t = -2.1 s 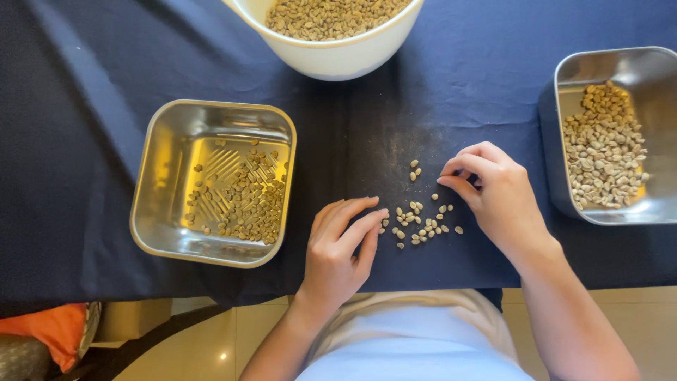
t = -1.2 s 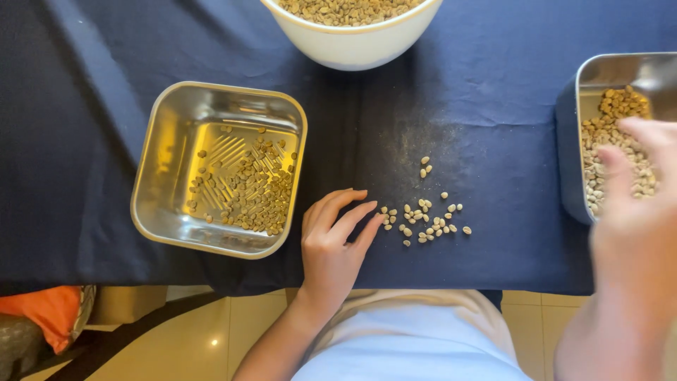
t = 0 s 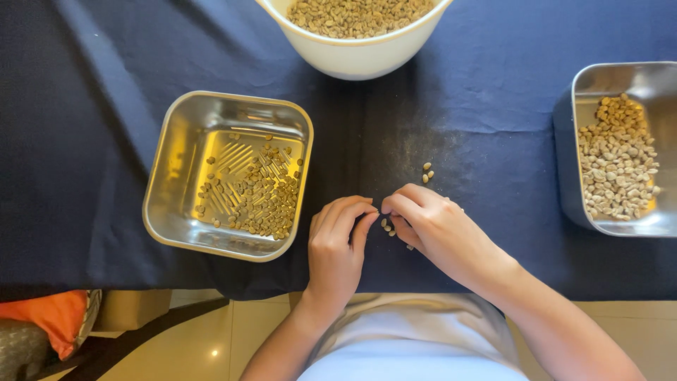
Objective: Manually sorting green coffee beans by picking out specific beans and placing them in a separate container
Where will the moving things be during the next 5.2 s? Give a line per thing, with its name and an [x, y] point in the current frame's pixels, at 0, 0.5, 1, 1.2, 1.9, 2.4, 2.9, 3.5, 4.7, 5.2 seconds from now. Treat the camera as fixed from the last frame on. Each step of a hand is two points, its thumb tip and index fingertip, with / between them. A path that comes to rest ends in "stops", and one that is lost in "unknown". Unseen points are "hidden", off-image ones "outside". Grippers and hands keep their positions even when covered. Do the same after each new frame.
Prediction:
left hand: [376, 211]/[373, 212] [377, 219]/[375, 220] [369, 216]/[378, 212] [387, 225]/[394, 216] [380, 227]/[401, 222] [379, 224]/[402, 220] [383, 227]/[406, 226] [381, 227]/[404, 225] [378, 226]/[403, 224] [372, 228]/[398, 223]
right hand: [398, 215]/[395, 215] [388, 222]/[376, 221] [659, 174]/[657, 150] [521, 220]/[499, 210] [428, 237]/[410, 226] [414, 225]/[417, 223] [411, 225]/[416, 223] [430, 218]/[425, 214] [415, 223]/[413, 218] unknown

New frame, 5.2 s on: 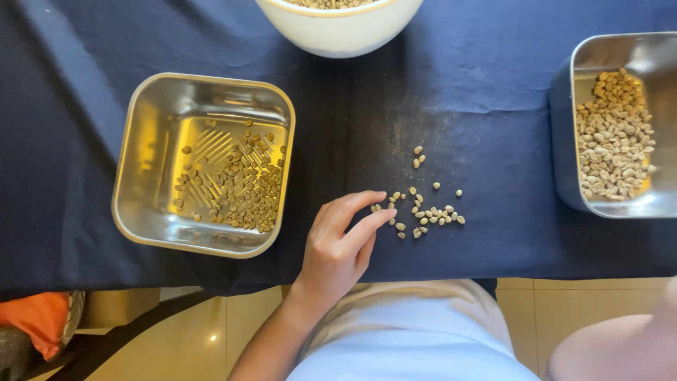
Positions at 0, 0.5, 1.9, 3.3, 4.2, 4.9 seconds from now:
pale oval coffee bean: [378, 207] [378, 207] hidden [358, 186] hidden [358, 190]
pale oval coffee bean: [372, 208] [372, 208] hidden [343, 190] hidden [354, 195]
left hand: [363, 217]/[391, 212] [366, 215]/[392, 211] [374, 196]/[371, 195] [375, 200]/[370, 202] [359, 198]/[370, 191] [337, 192]/[344, 188]

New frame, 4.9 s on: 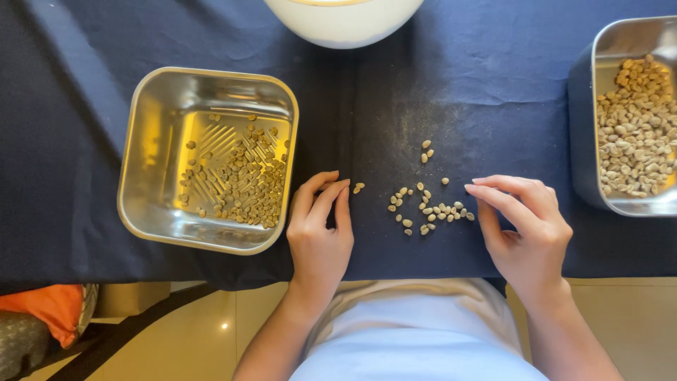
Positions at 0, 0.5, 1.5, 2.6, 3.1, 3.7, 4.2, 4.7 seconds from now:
left hand: [339, 188]/[346, 184] [355, 191]/[353, 194] [373, 194]/[379, 187] [378, 198]/[386, 191] [380, 197]/[388, 190] [381, 198]/[387, 192] [372, 195]/[380, 189] [397, 210]/[388, 203]
right hand: [486, 189]/[470, 191] [485, 190]/[469, 191] [490, 300]/[456, 290] [439, 278]/[427, 275] [429, 282]/[391, 260] [425, 281]/[373, 269] [473, 267]/[457, 266] [636, 178]/[637, 153]

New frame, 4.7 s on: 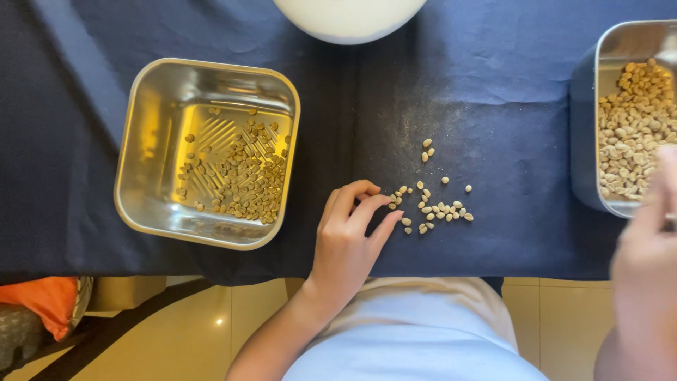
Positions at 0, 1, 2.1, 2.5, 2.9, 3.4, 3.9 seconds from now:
left hand: [396, 208]/[387, 201] [366, 192]/[368, 188] [378, 199]/[379, 197] [387, 206]/[383, 206] [390, 205]/[384, 200] [357, 191]/[366, 175] [360, 194]/[372, 182]
right hand: [633, 181]/[636, 156] [406, 196]/[403, 196] [449, 183]/[448, 184] [455, 179]/[453, 180] [456, 179]/[454, 180] [406, 217]/[409, 215] [406, 205]/[407, 207]

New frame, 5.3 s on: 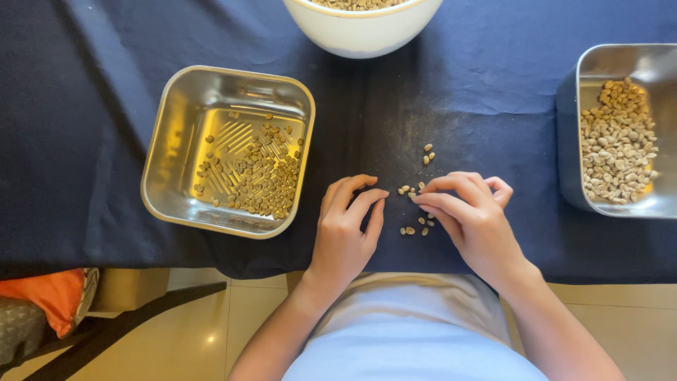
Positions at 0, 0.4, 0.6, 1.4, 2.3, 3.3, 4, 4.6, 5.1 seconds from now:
large pale coffee bean: [410, 230] [409, 231] [404, 225] [383, 203] [384, 201] hidden hidden hidden hidden
pale green coffee bean: [403, 231] [403, 231] [403, 231] [403, 231] [392, 216] hidden hidden hidden hidden
left hand: [379, 198]/[385, 195] [380, 200]/[386, 197] [382, 201]/[388, 197] [375, 198]/[385, 194] [379, 196]/[386, 180] [376, 197]/[380, 188] [375, 198]/[380, 191] [389, 203]/[392, 199] [407, 205]/[400, 208]
right hand: [425, 204]/[422, 203] [413, 228]/[414, 224] [398, 210]/[400, 212] [407, 216]/[409, 213] [396, 217]/[399, 215] [412, 208]/[413, 209] [414, 197]/[414, 198] [428, 190]/[425, 192] [415, 199]/[412, 200]

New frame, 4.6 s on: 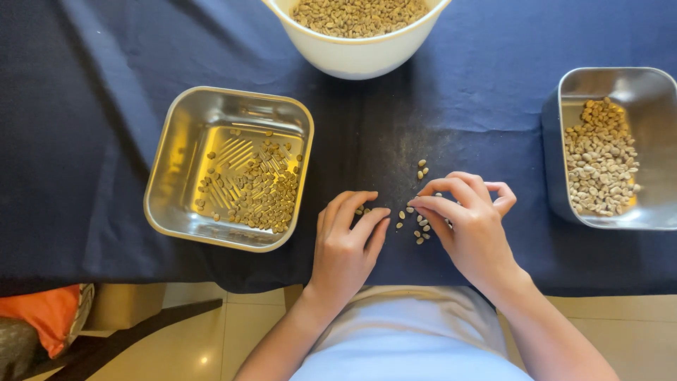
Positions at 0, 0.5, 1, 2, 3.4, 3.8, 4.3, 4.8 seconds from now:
small pale coffee bean: hidden hidden hidden [410, 203] [409, 203] [406, 206] [402, 211] [381, 210]
left hand: [385, 217]/[388, 212] [402, 219]/[395, 221] [393, 217]/[390, 220] [401, 222]/[395, 223] [394, 224]/[386, 217] [386, 214]/[382, 209] stops
right hand: [422, 204]/[419, 206] [410, 213]/[407, 214] [403, 226]/[405, 228] [428, 206]/[425, 208] [415, 205]/[416, 202] [411, 201]/[412, 201] [432, 199]/[433, 200] [391, 211]/[391, 214]

